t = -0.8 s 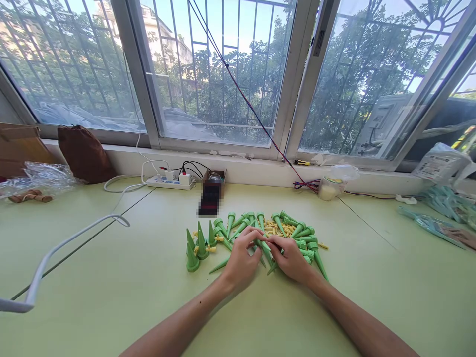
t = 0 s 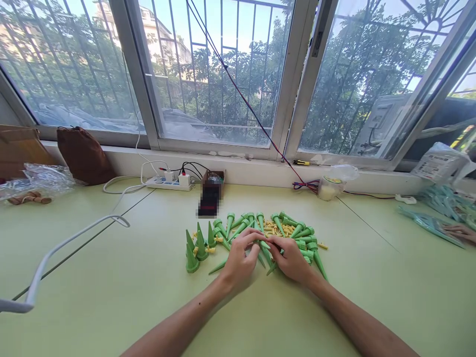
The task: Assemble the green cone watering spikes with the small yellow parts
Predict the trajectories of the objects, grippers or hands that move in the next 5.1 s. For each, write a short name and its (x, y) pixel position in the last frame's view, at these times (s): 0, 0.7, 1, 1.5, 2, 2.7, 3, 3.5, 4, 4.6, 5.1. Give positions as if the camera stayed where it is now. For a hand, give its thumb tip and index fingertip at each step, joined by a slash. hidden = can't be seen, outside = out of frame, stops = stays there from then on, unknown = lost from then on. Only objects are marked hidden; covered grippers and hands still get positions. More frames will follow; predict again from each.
left hand: (257, 244)/(271, 244) (258, 240)/(269, 243) (260, 237)/(267, 240) stops

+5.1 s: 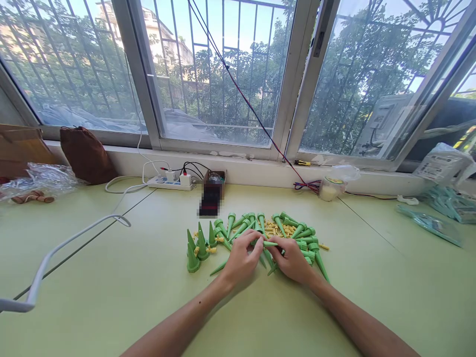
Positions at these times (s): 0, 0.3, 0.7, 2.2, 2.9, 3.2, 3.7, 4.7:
left hand: (264, 238)/(269, 245) (264, 238)/(269, 246) (264, 238)/(269, 246) (265, 240)/(268, 248) (266, 242)/(270, 246) (266, 241)/(266, 235) (268, 242)/(267, 231) (270, 243)/(269, 241)
right hand: (268, 245)/(266, 254) (267, 245)/(265, 252) (269, 246)/(264, 251) (270, 247)/(266, 253) (270, 245)/(274, 257) (270, 242)/(271, 253) (272, 240)/(272, 251) (275, 236)/(276, 249)

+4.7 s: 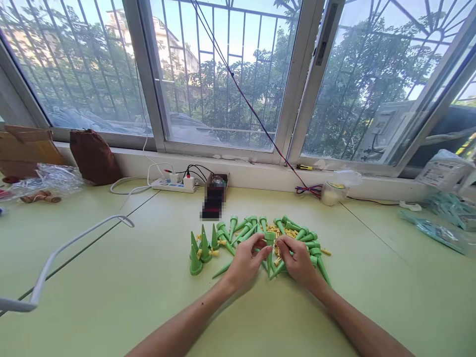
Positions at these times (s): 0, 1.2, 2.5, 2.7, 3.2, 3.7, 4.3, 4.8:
left hand: (272, 247)/(271, 244) (276, 251)/(275, 239) (274, 252)/(270, 231) (274, 252)/(272, 234) (273, 251)/(273, 237) (271, 250)/(274, 239) (271, 244)/(272, 243) (266, 236)/(263, 263)

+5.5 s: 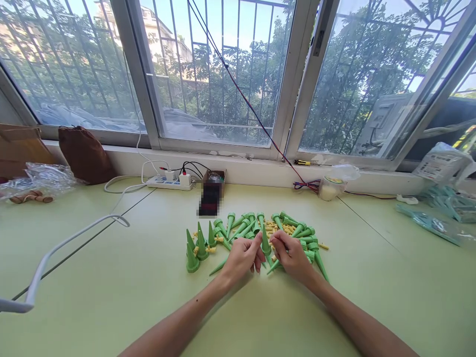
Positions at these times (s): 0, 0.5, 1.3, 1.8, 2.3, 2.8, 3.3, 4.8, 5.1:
left hand: (263, 233)/(265, 265) (269, 237)/(267, 260) (273, 247)/(266, 261) (273, 249)/(265, 262) (269, 251)/(264, 262) (268, 249)/(270, 252) (264, 237)/(266, 237) (269, 248)/(266, 256) (270, 250)/(272, 252)

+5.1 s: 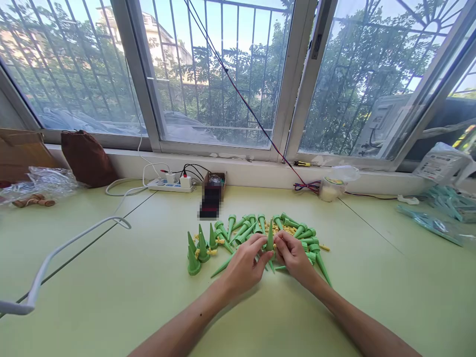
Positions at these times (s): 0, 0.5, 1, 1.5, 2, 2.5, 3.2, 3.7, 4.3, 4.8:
left hand: (271, 252)/(273, 254) (266, 251)/(279, 239) (267, 247)/(266, 241) (272, 239)/(269, 265) (277, 249)/(268, 256) (273, 249)/(265, 253) (271, 238)/(269, 249) (270, 240)/(265, 242) (270, 238)/(270, 249) (270, 237)/(271, 243)

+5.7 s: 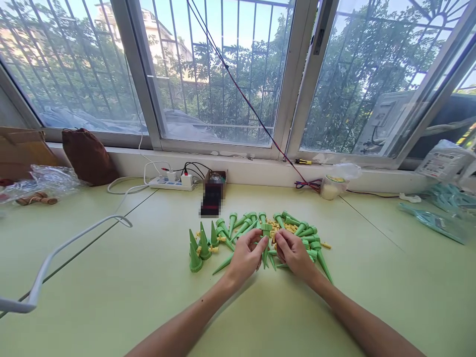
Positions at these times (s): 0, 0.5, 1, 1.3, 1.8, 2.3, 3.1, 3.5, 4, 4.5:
left hand: (272, 236)/(267, 240) (270, 237)/(265, 245) (271, 238)/(265, 248) (272, 240)/(265, 248) (270, 238)/(267, 246) (271, 239)/(266, 244) (270, 236)/(267, 242) (270, 236)/(267, 243) (271, 240)/(265, 236) (268, 237)/(259, 247)

